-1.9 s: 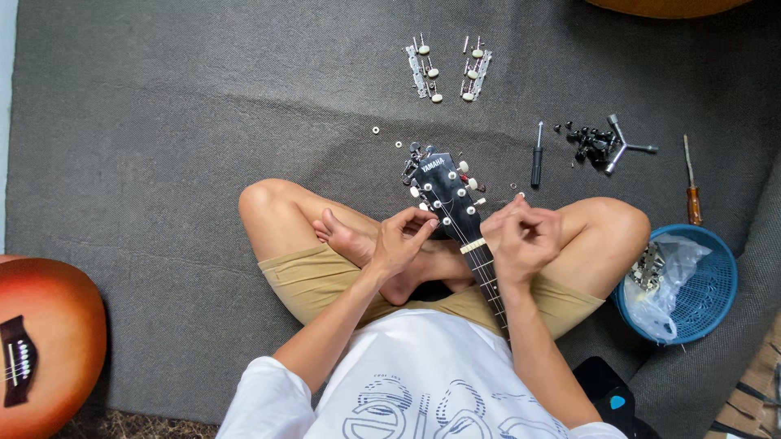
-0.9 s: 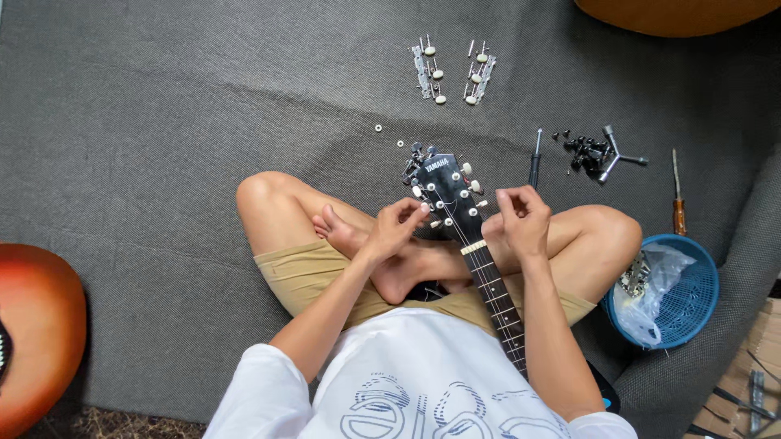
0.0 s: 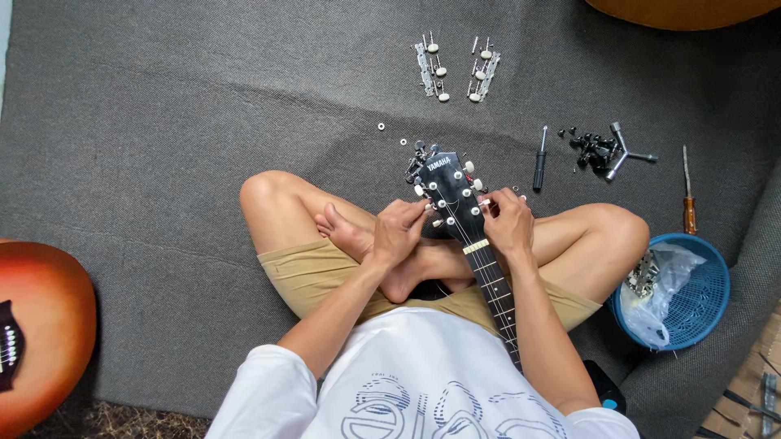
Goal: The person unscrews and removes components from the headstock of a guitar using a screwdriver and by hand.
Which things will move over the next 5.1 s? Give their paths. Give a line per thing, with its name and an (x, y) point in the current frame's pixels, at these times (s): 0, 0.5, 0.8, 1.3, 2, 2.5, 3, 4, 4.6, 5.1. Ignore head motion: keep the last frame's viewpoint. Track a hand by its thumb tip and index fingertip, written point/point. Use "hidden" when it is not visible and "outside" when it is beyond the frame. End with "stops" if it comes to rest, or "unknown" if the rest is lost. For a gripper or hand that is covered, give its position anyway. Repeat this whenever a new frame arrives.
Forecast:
left hand: (428, 210)/(432, 200) (431, 198)/(435, 218) (428, 202)/(432, 215) (433, 211)/(431, 210) (428, 196)/(432, 218) (431, 197)/(433, 216) (431, 205)/(431, 213) (433, 200)/(436, 215) (438, 211)/(429, 207) (429, 197)/(428, 216)

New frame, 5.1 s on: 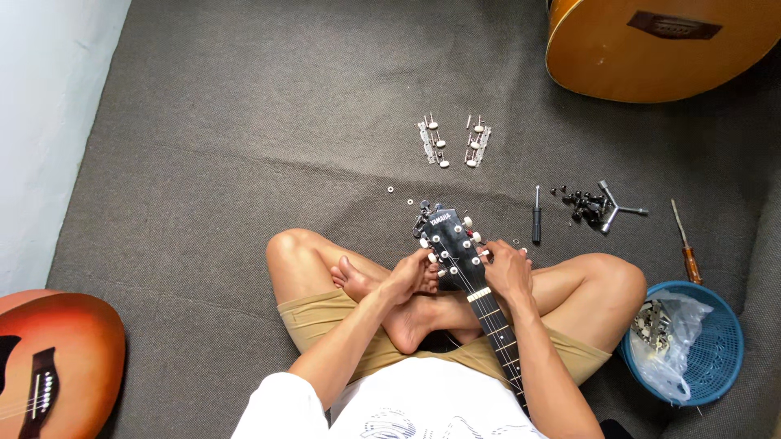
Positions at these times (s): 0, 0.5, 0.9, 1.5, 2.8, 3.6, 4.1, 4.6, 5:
left hand: (432, 251)/(432, 268) (434, 251)/(430, 265) (432, 254)/(430, 264) (427, 254)/(431, 269) (439, 265)/(437, 270) (436, 261)/(434, 255) (432, 249)/(436, 268) (439, 259)/(435, 259) (428, 252)/(434, 269)

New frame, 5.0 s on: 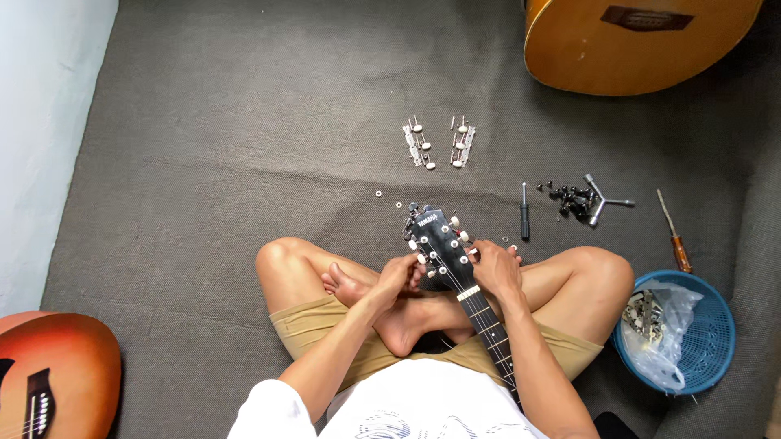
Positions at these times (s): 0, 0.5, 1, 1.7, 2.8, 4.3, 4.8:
black Yamaha guitar: (459, 274) (457, 273) (457, 274) (459, 274) (461, 275) (454, 258) (453, 258)
right hand: (468, 256)/(470, 254) (469, 255)/(468, 254) (468, 256)/(468, 255) (470, 255)/(471, 254) (477, 252)/(481, 262) (484, 258)/(479, 263) (479, 253)/(479, 262)

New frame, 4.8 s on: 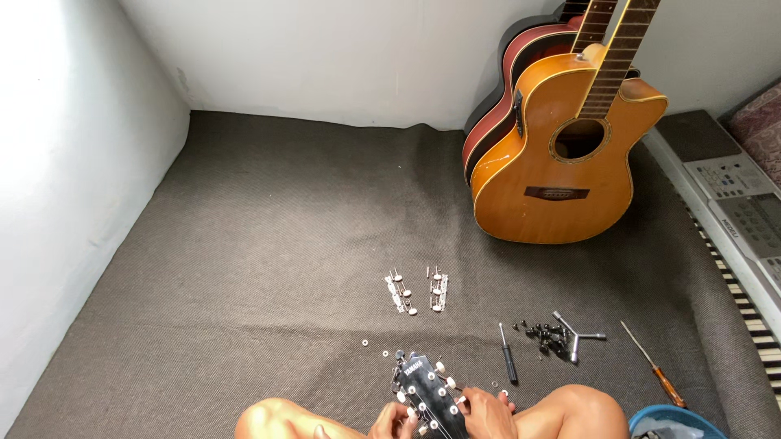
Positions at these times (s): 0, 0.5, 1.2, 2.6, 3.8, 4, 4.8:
black Yamaha guitar: (439, 407) (447, 422) (447, 425) (444, 427) (439, 428) (437, 427) (427, 418)
left hand: (414, 414)/(410, 419) (410, 404)/(410, 425) (402, 401)/(403, 422) (407, 411)/(403, 413) (406, 409)/(404, 419) (404, 411)/(400, 413) (405, 415)/(402, 414)
right hand: (464, 399)/(466, 410) (461, 402)/(467, 413) (455, 395)/(459, 400) (459, 390)/(461, 393) (442, 397)/(441, 400) (439, 397)/(440, 400) (429, 406)/(431, 407)

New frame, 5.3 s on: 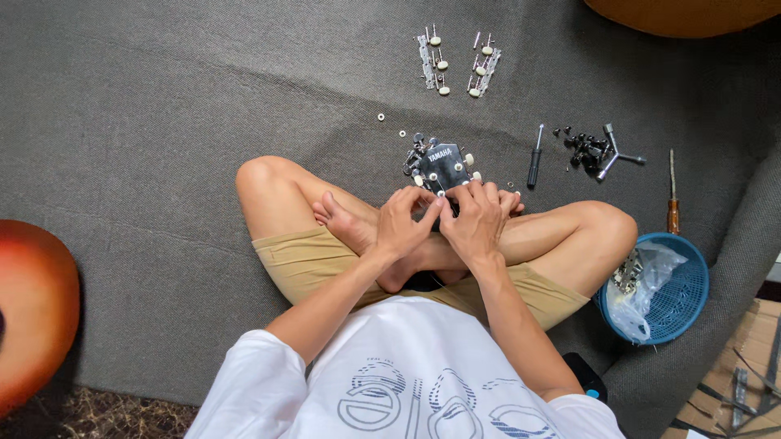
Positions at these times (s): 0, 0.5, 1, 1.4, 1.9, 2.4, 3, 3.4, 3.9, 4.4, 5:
black Yamaha guitar: (451, 185) (449, 182) (452, 179) (451, 182) (463, 216) (458, 193) (459, 201) (464, 217) stops
left hand: (439, 201)/(435, 203) (435, 204)/(433, 210) (433, 198)/(430, 204) (432, 197)/(431, 198) (428, 186)/(427, 193) (413, 182)/(415, 188) (425, 185)/(420, 177) (416, 171)/(417, 182) (422, 181)/(420, 177) (424, 177)/(423, 183) (419, 172)/(421, 185)
right hand: (445, 199)/(451, 198) (447, 196)/(449, 196) (447, 196)/(448, 195) (457, 191)/(458, 188) (490, 184)/(489, 184) (436, 217)/(436, 212) (461, 205)/(458, 208) (510, 189)/(509, 192) (500, 187)/(503, 192) (502, 185)/(503, 192) (499, 191)/(501, 198)

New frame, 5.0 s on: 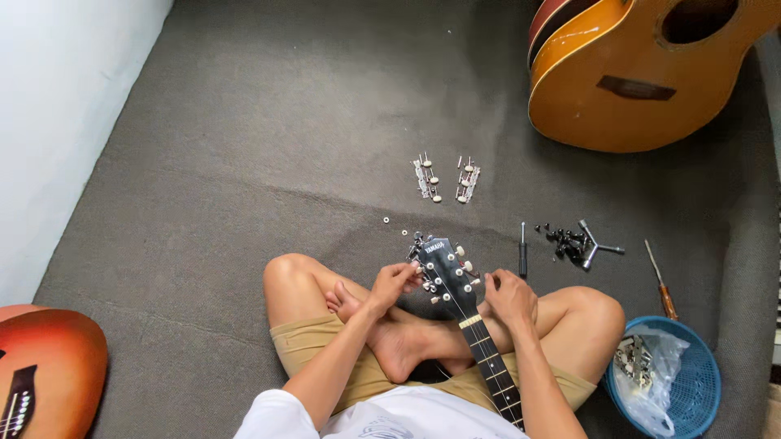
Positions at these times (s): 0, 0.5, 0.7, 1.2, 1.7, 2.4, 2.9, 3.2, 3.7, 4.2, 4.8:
left hand: (418, 263)/(421, 275) (422, 270)/(417, 267) (423, 270)/(418, 275) (421, 276)/(415, 268) (411, 272)/(415, 279) (409, 278)/(411, 283) (419, 274)/(418, 275) (417, 271)/(415, 273) (416, 273)/(419, 270) (416, 260)/(424, 277) (417, 259)/(425, 274)
right hand: (488, 277)/(492, 284) (488, 276)/(493, 283) (489, 273)/(496, 287) (486, 282)/(488, 289) (477, 297)/(482, 301) (478, 300)/(484, 304) (487, 285)/(488, 290) (486, 281)/(489, 290) (485, 276)/(489, 285) stops

